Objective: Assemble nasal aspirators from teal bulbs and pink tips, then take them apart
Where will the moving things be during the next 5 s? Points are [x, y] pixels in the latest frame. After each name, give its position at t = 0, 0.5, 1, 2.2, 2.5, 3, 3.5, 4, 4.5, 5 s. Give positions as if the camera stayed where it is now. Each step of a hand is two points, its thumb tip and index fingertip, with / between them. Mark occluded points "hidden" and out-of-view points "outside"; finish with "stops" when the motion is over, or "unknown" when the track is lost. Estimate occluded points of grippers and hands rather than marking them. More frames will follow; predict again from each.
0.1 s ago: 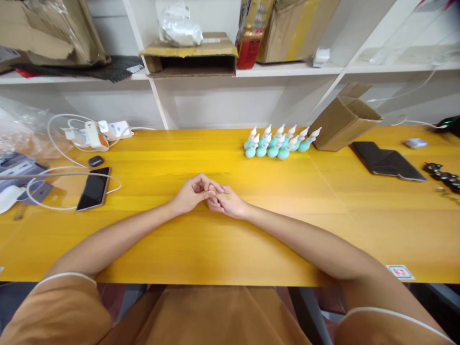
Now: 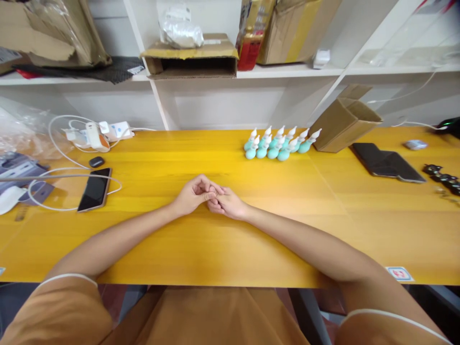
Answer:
left hand: [217, 193]/[206, 190] [216, 192]/[205, 189] [215, 193]/[207, 191] [205, 177]/[206, 183] [199, 174]/[200, 180] [193, 173]/[194, 178] [194, 173]/[194, 178] [195, 174]/[195, 178] [197, 175]/[198, 181] [201, 177]/[201, 184]
right hand: [205, 191]/[215, 200] [206, 190]/[215, 199] [209, 189]/[214, 202] [203, 193]/[210, 196] [205, 194]/[213, 195] [203, 196]/[211, 196] [202, 195]/[207, 196] [219, 165]/[225, 182] [310, 130]/[302, 134] [302, 141]/[299, 143]

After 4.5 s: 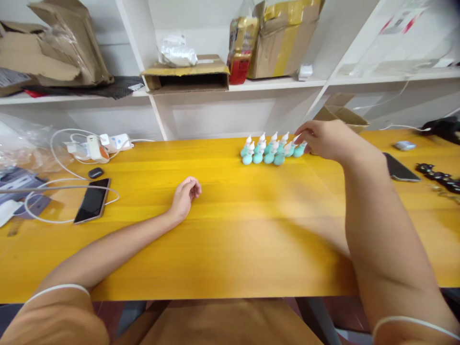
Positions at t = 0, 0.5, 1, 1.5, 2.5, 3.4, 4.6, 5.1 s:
teal aspirator bulb: [279, 159] [280, 160] [209, 191] [198, 184] [200, 188] [201, 189] [196, 187] [197, 187]
white pointed nozzle tip: hidden hidden [220, 174] [211, 177] hidden hidden [211, 185] hidden
translucent pink collar: hidden hidden [215, 180] [206, 180] [210, 182] [214, 186] [206, 184] [207, 181]
left hand: [196, 182]/[197, 188] [200, 184]/[200, 191] [213, 195]/[211, 183] [202, 186]/[204, 179] [204, 190]/[207, 183] [202, 193]/[207, 186] [210, 189]/[205, 184] [210, 187]/[204, 186]
right hand: [303, 135]/[296, 139] [296, 146]/[294, 148] [220, 170]/[223, 170] [216, 191]/[204, 178] [218, 188]/[211, 184] [216, 184]/[215, 186] [211, 191]/[208, 186] [210, 191]/[206, 186]

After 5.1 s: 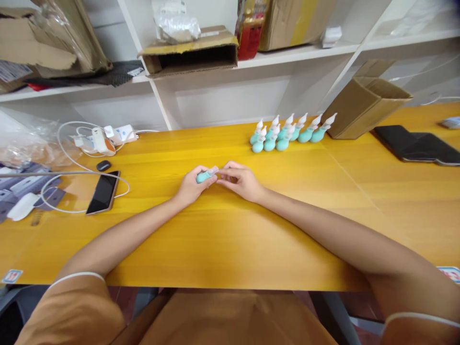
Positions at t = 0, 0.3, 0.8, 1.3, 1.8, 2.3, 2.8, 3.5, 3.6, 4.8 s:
teal aspirator bulb: [203, 177] [203, 177] [206, 180] [207, 181] [207, 181] [208, 182] [207, 181] [204, 177] [204, 177] [192, 172]
translucent pink collar: [213, 171] [214, 171] [217, 177] [218, 180] [218, 180] [218, 181] [219, 178] [216, 171] [216, 171] [200, 162]
left hand: [217, 177]/[211, 176] [217, 178]/[211, 177] [216, 181]/[213, 178] [217, 182]/[216, 180] [217, 182]/[216, 180] [217, 183]/[216, 181] [219, 183]/[214, 178] [216, 175]/[211, 176] [216, 175]/[210, 176] [205, 164]/[198, 167]
right hand: [217, 182]/[213, 176] [218, 180]/[216, 178] [227, 179]/[227, 178] [229, 177]/[227, 178] [229, 177]/[223, 178] [228, 179]/[223, 179] [226, 179]/[224, 176] [233, 167]/[234, 161] [232, 164]/[230, 161] [207, 153]/[211, 151]

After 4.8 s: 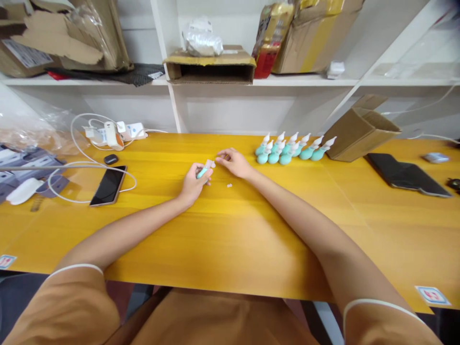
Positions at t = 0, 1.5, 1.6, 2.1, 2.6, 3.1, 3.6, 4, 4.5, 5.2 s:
teal aspirator bulb: [201, 173] [202, 157] [203, 159] [205, 162] stops
teal aspirator bulb: [262, 158] [262, 158] [262, 158] [262, 158] [262, 158] [262, 158] [227, 170] [213, 177] stops
translucent pink collar: [210, 165] hidden hidden [222, 164] stops
white pointed nozzle tip: hidden hidden hidden hidden hidden hidden [240, 151] [223, 169] [223, 171] [225, 176]
translucent pink collar: hidden hidden hidden hidden hidden hidden [235, 158] [219, 173] [219, 175] [221, 179]
left hand: [214, 168]/[206, 170] [203, 155]/[204, 151] [204, 161]/[206, 155] [206, 165]/[203, 158] [198, 153]/[197, 152] [209, 173]/[210, 174] [234, 180]/[227, 161] [214, 182]/[215, 173] [214, 183]/[214, 174] [215, 186]/[216, 181]
right hand: [215, 157]/[218, 157] [219, 155]/[228, 160] [215, 159]/[225, 165] [214, 154]/[228, 165] [266, 132]/[279, 143] [266, 139]/[277, 144] [232, 142]/[250, 158] [235, 181]/[226, 172] [230, 188]/[220, 179] [231, 187]/[224, 183]

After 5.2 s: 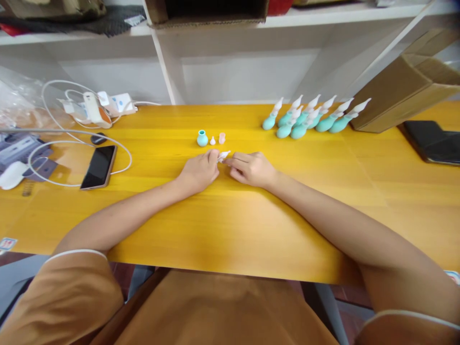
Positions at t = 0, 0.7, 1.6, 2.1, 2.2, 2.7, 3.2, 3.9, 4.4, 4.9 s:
teal aspirator bulb: [213, 159] [215, 159] [218, 171] [207, 170] [207, 173] [205, 159] [206, 158] [205, 157] [208, 160] [207, 162]
white pointed nozzle tip: [224, 154] [224, 153] [230, 165] [225, 170] [225, 172] [218, 157] [219, 158] [217, 158] [220, 161] [221, 163]
translucent pink collar: [219, 158] [219, 157] [224, 168] [215, 163] [215, 165] [213, 154] [215, 152] [214, 151] [215, 152] [213, 157]
left hand: [213, 166]/[215, 160] [213, 164]/[214, 155] [225, 170]/[223, 166] [228, 177]/[220, 167] [228, 178]/[222, 169] [221, 159]/[212, 158] [220, 160]/[212, 160] [219, 161]/[211, 159] [224, 164]/[217, 158] [223, 165]/[216, 159]
right hand: [231, 167]/[223, 163] [231, 168]/[221, 161] [232, 157]/[237, 170] [229, 161]/[228, 175] [227, 164]/[225, 173] [229, 164]/[215, 155] [227, 162]/[221, 161] [228, 161]/[224, 162] [226, 165]/[222, 158] [220, 167]/[221, 162]

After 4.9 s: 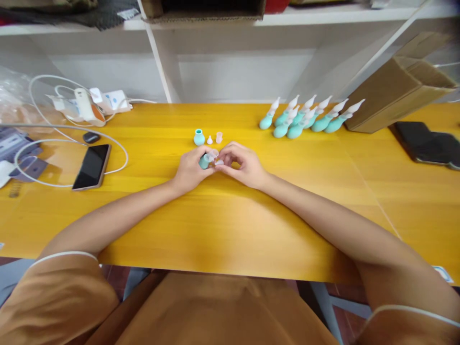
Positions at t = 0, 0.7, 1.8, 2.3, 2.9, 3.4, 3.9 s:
teal aspirator bulb: [204, 162] [197, 155] [198, 141] [195, 148] stops
white pointed nozzle tip: [218, 163] [211, 148] stops
translucent pink collar: [210, 156] [199, 144] hidden hidden [221, 147] stops
left hand: [220, 164]/[213, 159] [204, 154]/[198, 149] [207, 146]/[195, 135] [197, 152]/[193, 144] [197, 149]/[191, 141] [197, 150]/[193, 141] [194, 147]/[190, 138]
right hand: [217, 167]/[218, 162] [211, 150]/[210, 150] [224, 115]/[236, 131] [213, 147]/[228, 155] [223, 154]/[230, 159] [240, 130]/[243, 137] [281, 99]/[276, 102]

